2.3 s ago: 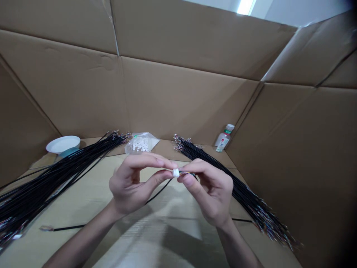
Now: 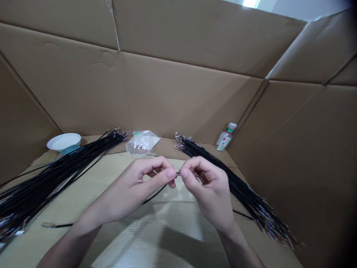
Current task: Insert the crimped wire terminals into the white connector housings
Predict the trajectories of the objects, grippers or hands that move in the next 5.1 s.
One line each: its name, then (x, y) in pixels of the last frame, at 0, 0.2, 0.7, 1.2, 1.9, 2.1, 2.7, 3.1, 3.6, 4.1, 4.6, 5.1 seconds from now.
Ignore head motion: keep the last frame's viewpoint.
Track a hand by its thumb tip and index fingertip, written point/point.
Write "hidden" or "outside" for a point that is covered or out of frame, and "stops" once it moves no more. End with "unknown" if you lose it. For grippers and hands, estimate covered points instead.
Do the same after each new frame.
white connector housing: (176, 173) (178, 175) (179, 179) (182, 180) (184, 182) (184, 182) (185, 180) (182, 174) (169, 159) (174, 164) (175, 165) (179, 171)
black cable with crimped wires: (238, 212) (244, 217) (185, 184) (187, 185) (189, 185) (189, 186) (189, 183) (185, 177) (231, 216) (239, 217) (200, 203) (242, 215)
left hand: (176, 172)/(174, 185) (180, 172)/(179, 190) (181, 175)/(179, 192) (184, 175)/(179, 195) (187, 175)/(185, 194) (186, 176)/(185, 196) (188, 175)/(187, 194) (183, 172)/(181, 186) (169, 154)/(170, 171) (174, 161)/(168, 182) (176, 162)/(175, 179) (179, 170)/(176, 183)
right hand: (180, 170)/(182, 178) (182, 174)/(184, 184) (189, 178)/(190, 184) (194, 179)/(194, 188) (194, 181)/(194, 190) (195, 180)/(195, 190) (193, 181)/(194, 191) (189, 176)/(189, 180) (172, 177)/(175, 161) (182, 177)/(178, 168) (182, 174)/(179, 169) (178, 171)/(183, 178)

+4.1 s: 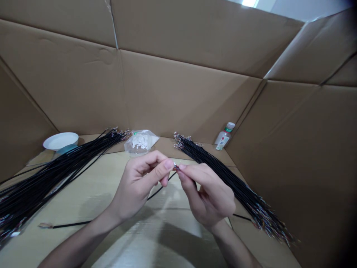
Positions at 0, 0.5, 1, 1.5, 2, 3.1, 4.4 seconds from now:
white connector housing: (173, 164) (174, 165) (178, 170) (170, 156) (179, 164) (182, 173) (181, 171)
black cable with crimped wires: (238, 216) (199, 202) (241, 214) (231, 217) (230, 207) (199, 201) (199, 201)
left hand: (173, 161)/(168, 182) (175, 161)/(174, 179) (178, 169)/(175, 182) (170, 154)/(171, 163) (179, 164)/(177, 165) (181, 172)/(183, 175) (182, 170)/(181, 171)
right hand: (181, 176)/(177, 167) (181, 173)/(178, 169) (177, 170)/(182, 177) (173, 167)/(178, 160) (186, 165)/(183, 164) (185, 174)/(187, 182) (184, 173)/(188, 180)

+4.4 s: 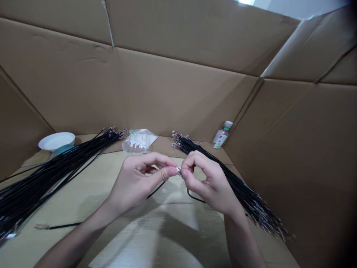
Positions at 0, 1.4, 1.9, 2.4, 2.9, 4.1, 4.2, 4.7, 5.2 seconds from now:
white connector housing: (178, 170) (179, 171) (176, 169) (176, 161) (180, 167) (170, 159) (170, 160) (172, 166) (176, 177)
black cable with crimped wires: (196, 199) (189, 196) (224, 206) (221, 204) (231, 209) (220, 207) (218, 211) (198, 205) (198, 210)
left hand: (179, 168)/(178, 170) (178, 170)/(180, 172) (174, 171)/(176, 176) (179, 161)/(175, 160) (182, 170)/(181, 169) (170, 161)/(168, 160) (171, 162)/(170, 162) (173, 169)/(171, 170) (177, 179)/(173, 181)
right hand: (181, 171)/(185, 178) (182, 168)/(183, 177) (184, 168)/(181, 181) (183, 162)/(181, 172) (188, 165)/(188, 176) (176, 168)/(173, 162) (176, 170)/(173, 164) (179, 175)/(175, 172) (179, 178)/(172, 171)

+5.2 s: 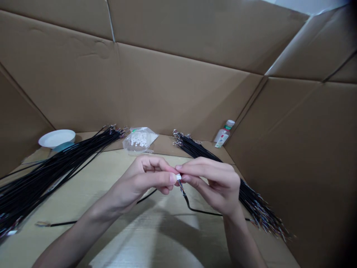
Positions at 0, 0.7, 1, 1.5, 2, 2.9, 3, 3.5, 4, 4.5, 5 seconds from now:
white connector housing: (178, 177) (181, 177) (182, 180) (181, 178) (182, 177) (172, 154) (171, 153) (174, 157) (173, 167) (178, 175) (179, 175)
black cable with crimped wires: (202, 211) (200, 212) (200, 213) (199, 213) (203, 213) (191, 198) (222, 209) (225, 206) (232, 200) (185, 182) (192, 185)
left hand: (180, 179)/(175, 181) (183, 181)/(178, 183) (184, 183)/(179, 188) (184, 181)/(178, 190) (185, 178)/(180, 184) (173, 156)/(170, 150) (172, 155)/(168, 150) (175, 161)/(173, 159) (174, 168)/(171, 171) (180, 178)/(173, 180) (182, 179)/(174, 182)
right hand: (182, 178)/(175, 171) (190, 179)/(179, 177) (192, 180)/(179, 177) (184, 181)/(182, 175) (187, 179)/(180, 177) (175, 169)/(177, 158) (175, 165)/(175, 156) (180, 165)/(180, 158) (184, 176)/(179, 167) (187, 182)/(180, 177) (188, 181)/(179, 177)

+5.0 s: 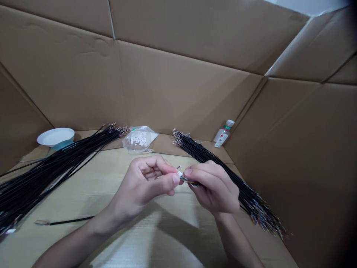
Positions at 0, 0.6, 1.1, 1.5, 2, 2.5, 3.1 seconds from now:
white connector housing: (180, 174) (175, 165) (175, 163) (179, 167) (179, 163) (179, 167) (180, 167)
black cable with crimped wires: (193, 184) (181, 169) (197, 177) (238, 208) (230, 211) (238, 210) (230, 208)
left hand: (183, 178)/(175, 181) (175, 170)/(175, 172) (174, 167)/(174, 169) (177, 170)/(176, 176) (178, 167)/(176, 170) (176, 172)/(176, 177) (179, 171)/(177, 176)
right hand: (189, 180)/(180, 176) (180, 174)/(180, 171) (182, 172)/(180, 171) (185, 171)/(184, 178) (185, 164)/(185, 171) (186, 169)/(186, 175) (188, 168)/(184, 174)

